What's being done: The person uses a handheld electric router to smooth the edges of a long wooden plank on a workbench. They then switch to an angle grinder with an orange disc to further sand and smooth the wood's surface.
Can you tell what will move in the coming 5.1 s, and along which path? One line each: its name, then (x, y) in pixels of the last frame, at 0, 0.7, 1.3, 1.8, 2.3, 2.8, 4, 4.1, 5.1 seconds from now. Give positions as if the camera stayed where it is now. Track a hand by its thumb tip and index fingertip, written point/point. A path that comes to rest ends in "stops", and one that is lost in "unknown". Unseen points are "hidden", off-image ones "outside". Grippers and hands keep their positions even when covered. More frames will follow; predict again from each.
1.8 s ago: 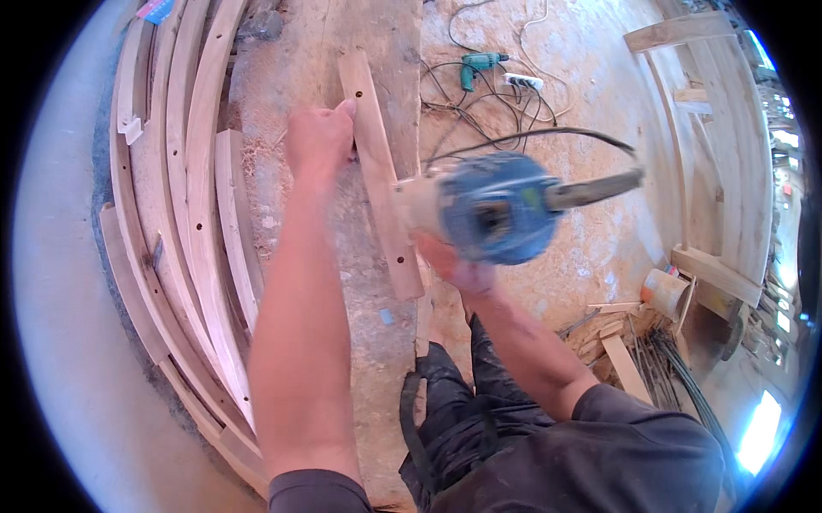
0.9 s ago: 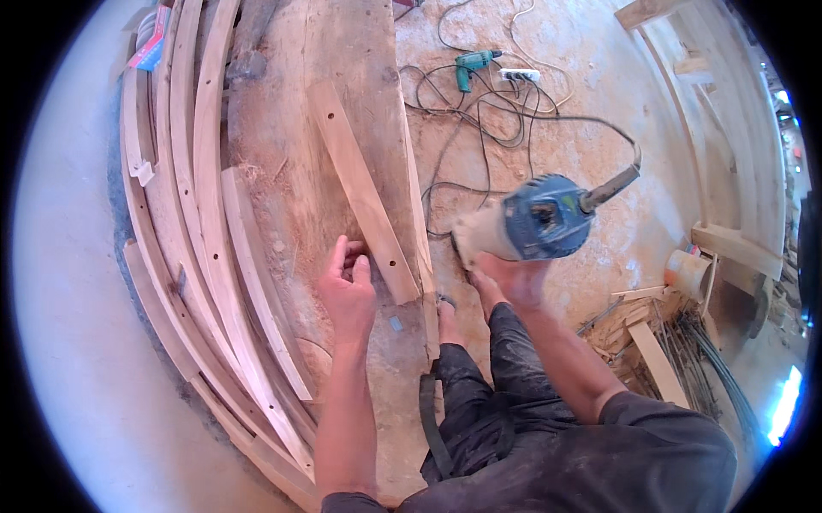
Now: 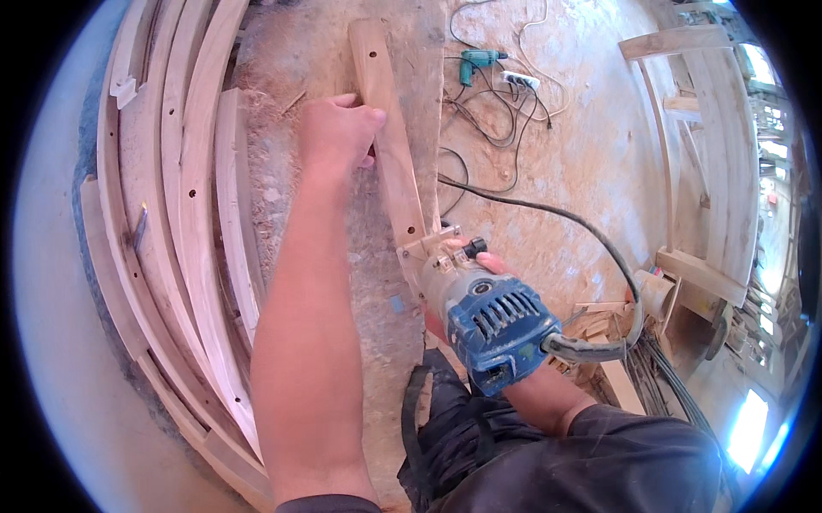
blue handheld router: (482, 314) (469, 188) (454, 68) outside (561, 133) (557, 170) (475, 121) (477, 169) (490, 301)
short wooden plank with two holes: (393, 154) (389, 142) (398, 146) (371, 125) (328, 78) stops
longer curved wooden plank: (235, 218) (235, 218) (235, 218) (235, 218) (255, 202) (294, 229) (399, 104) (404, 105) (412, 117)
left hand: (377, 115)/(365, 107) (434, 266)/(394, 255) (436, 269)/(400, 256) (403, 245)/(368, 238) (298, 294)/(266, 289) (357, 325)/(323, 306) (397, 229)/(395, 224) (397, 241)/(403, 231) (358, 245)/(365, 227)
right hand: (484, 256)/(455, 241) (403, 219)/(404, 187) (393, 106)/(408, 83) outside (521, 158)/(542, 134) (517, 210)/(535, 175) (409, 157)/(425, 125) (414, 192)/(421, 165) (493, 242)/(464, 229)

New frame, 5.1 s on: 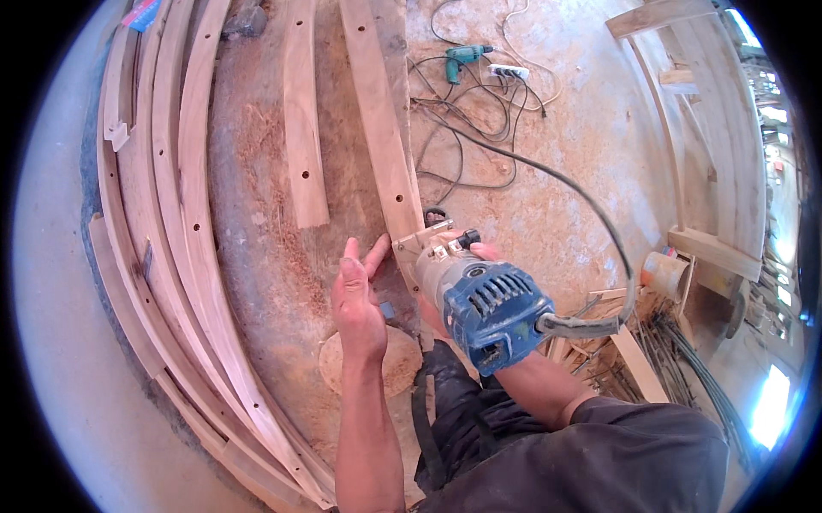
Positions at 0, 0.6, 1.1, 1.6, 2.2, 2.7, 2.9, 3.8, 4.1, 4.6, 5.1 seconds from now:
blue handheld router: (478, 301) (469, 203) (449, 87) outside (572, 90) (589, 159) (567, 147) (457, 173) (456, 258) (447, 98) (464, 257)
longer curved wooden plank: (383, 128) (377, 107) (376, 112) (388, 120) (389, 95) (348, 111) (351, 102) (377, 101) stops
left hand: (341, 258)/(353, 239) (403, 254)/(377, 231) (429, 249)/(390, 227) (431, 255)/(391, 233) (376, 156)/(351, 103) (340, 98)/(372, 83) (336, 159)/(330, 130) (363, 240)/(355, 208) (361, 255)/(353, 209) (369, 263)/(351, 209) (369, 266)/(348, 218)
right hand: (476, 242)/(446, 232) (400, 228)/(392, 204) (388, 118)/(405, 99) outside (535, 106)/(553, 94) (564, 178)/(575, 163) (538, 176)/(546, 156) (389, 212)/(392, 188) (448, 227)/(423, 225) (387, 147)/(395, 132) (433, 224)/(413, 210)

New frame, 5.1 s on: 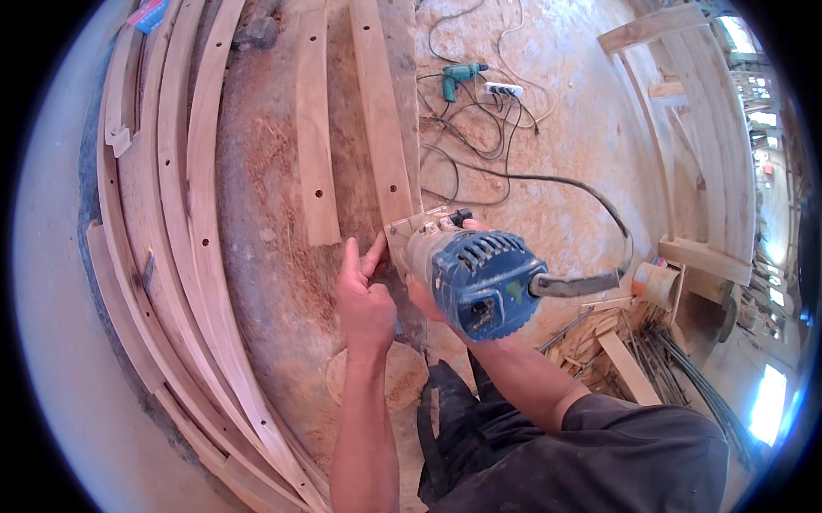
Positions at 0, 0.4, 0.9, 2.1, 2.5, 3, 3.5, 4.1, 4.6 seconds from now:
blue handheld router: (470, 274) (470, 162) (437, 22) (591, 163) (553, 390) (532, 486) (684, 248) (756, 232) (667, 177)
longer curved wooden plank: (381, 122) (381, 117) (383, 111) (328, 131) stops
left hand: (377, 284)/(355, 236) (418, 263)/(382, 231) (425, 252)/(390, 232) (461, 237)/(417, 226) (544, 439)/(542, 408) (528, 511)/(519, 511) (596, 389)/(574, 366) (481, 424)/(478, 423) (378, 251)/(348, 226)
right hand: (441, 244)/(421, 230) (397, 198)/(410, 168) (379, 48)/(407, 27) (568, 206)/(576, 176) (516, 414)/(513, 356) (511, 455)/(513, 443) (665, 281)/(676, 253) (750, 229)/(752, 221) (657, 181)/(652, 175)

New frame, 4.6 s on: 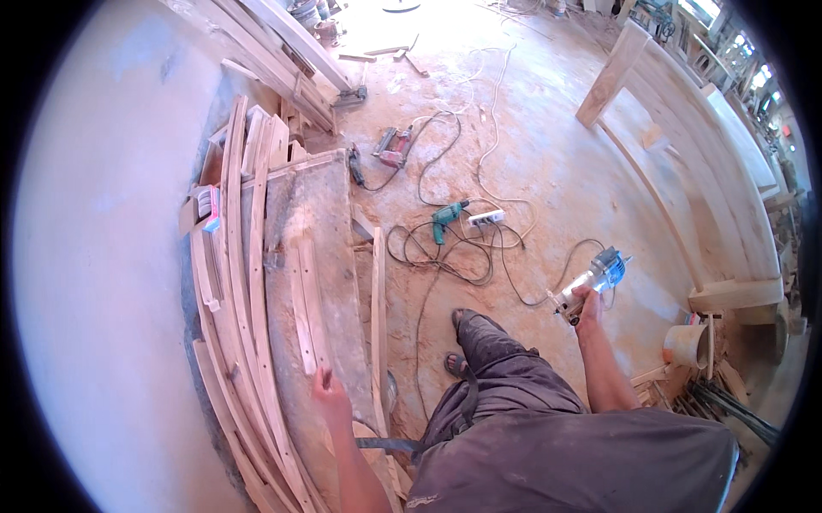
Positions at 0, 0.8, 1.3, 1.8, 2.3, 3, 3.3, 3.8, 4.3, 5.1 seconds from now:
blue handheld router: (592, 280) (406, 176) (377, 192) (380, 211) stops
left hand: (335, 378)/(325, 366) (316, 196)/(312, 187) (313, 201)/(309, 197) (309, 191)/(303, 185) (312, 188)/(308, 177) (299, 193)/(297, 182) (297, 190)/(295, 177) (303, 196)/(301, 180) (310, 190)/(305, 181) (304, 186)/(298, 180)
right hand: (577, 289)/(580, 282) (399, 192)/(404, 195) (370, 206)/(374, 208) (370, 226)/(376, 229) (420, 247)/(425, 249) (498, 291)/(498, 291) (497, 273)/(497, 272) (498, 286)/(500, 284) (495, 288)/(498, 284) (391, 202)/(389, 200)

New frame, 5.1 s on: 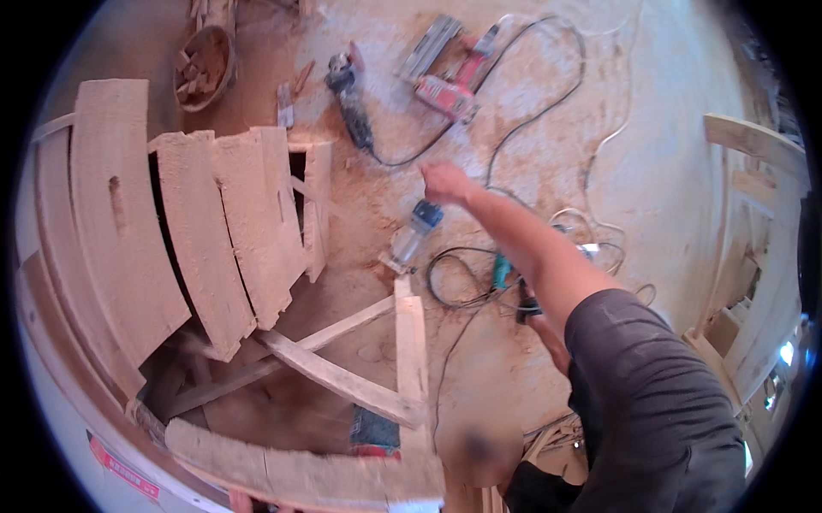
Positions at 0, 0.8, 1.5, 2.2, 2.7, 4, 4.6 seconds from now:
angle grinder with orange disc: (351, 103) (420, 35) hidden outside outside outside outside
left hand: (308, 507)/(272, 488) (292, 483)/(289, 479) (688, 412)/(680, 392) (570, 435)/(580, 427) outside outside outside
right hand: (432, 191)/(425, 177) (559, 110)/(566, 128) unknown

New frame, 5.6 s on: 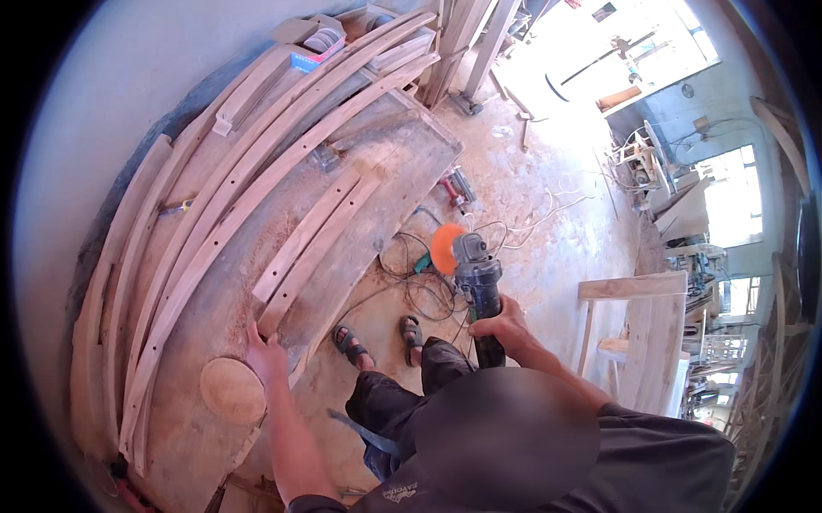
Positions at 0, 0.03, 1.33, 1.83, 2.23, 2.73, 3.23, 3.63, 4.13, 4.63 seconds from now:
longer curved wooden plank: (317, 250) (318, 250) (393, 187) stops
angle grinder with orange disc: (479, 285) (480, 282) (411, 244) (379, 254) (431, 194) (439, 180) (444, 162) (440, 173) (378, 256) (403, 223)
left hand: (275, 339)/(255, 322) (278, 338)/(258, 322) (443, 241)/(432, 239) (413, 245)/(407, 246) (461, 187)/(456, 189) (470, 171)/(466, 172) (474, 162)/(468, 165) (468, 171)/(461, 173) (416, 236)/(409, 240) (439, 213)/(433, 215)
right hand: (471, 327)/(478, 311) (471, 325)/(478, 309) (457, 279)/(439, 267) (430, 278)/(411, 264) (467, 224)/(459, 219) (476, 207)/(466, 199) (476, 190)/(469, 188) (470, 208)/(462, 204) (434, 275)/(420, 264) (450, 253)/(438, 243)

